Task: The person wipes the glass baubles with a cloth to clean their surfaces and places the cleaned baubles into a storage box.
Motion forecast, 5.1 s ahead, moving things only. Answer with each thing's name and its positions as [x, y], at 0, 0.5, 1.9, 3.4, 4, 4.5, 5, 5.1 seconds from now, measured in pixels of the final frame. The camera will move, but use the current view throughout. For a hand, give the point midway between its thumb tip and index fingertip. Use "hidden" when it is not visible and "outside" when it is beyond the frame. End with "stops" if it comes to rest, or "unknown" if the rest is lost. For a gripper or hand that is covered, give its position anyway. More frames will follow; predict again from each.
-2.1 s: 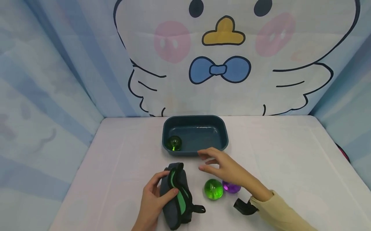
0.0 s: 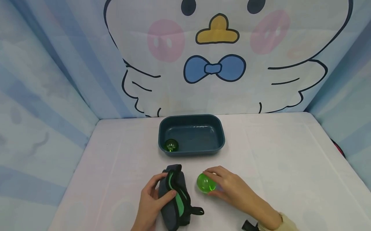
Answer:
grey and green cloth with black trim: [175, 197] [178, 194] [189, 191] [192, 186] stops
green glass bauble: [206, 183] [200, 177] [194, 175] [197, 170] stops
left hand: [174, 178] [177, 174] [189, 171] [194, 166] stops
right hand: [206, 183] [200, 177] [198, 175] [201, 171] stops

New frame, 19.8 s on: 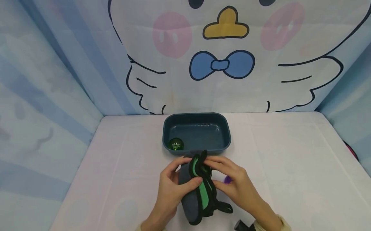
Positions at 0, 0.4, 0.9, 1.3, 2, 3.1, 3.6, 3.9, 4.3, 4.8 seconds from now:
grey and green cloth with black trim: [197, 189] [198, 187] [197, 189] [198, 189] [201, 188] [205, 185] [203, 185] stops
green glass bauble: [204, 170] [204, 168] [204, 170] [204, 169] [209, 169] [212, 167] [209, 168] stops
right hand: [207, 171] [207, 168] [206, 168] [207, 170] [210, 169] [214, 166] [212, 167] [212, 169] [211, 166] [210, 170]

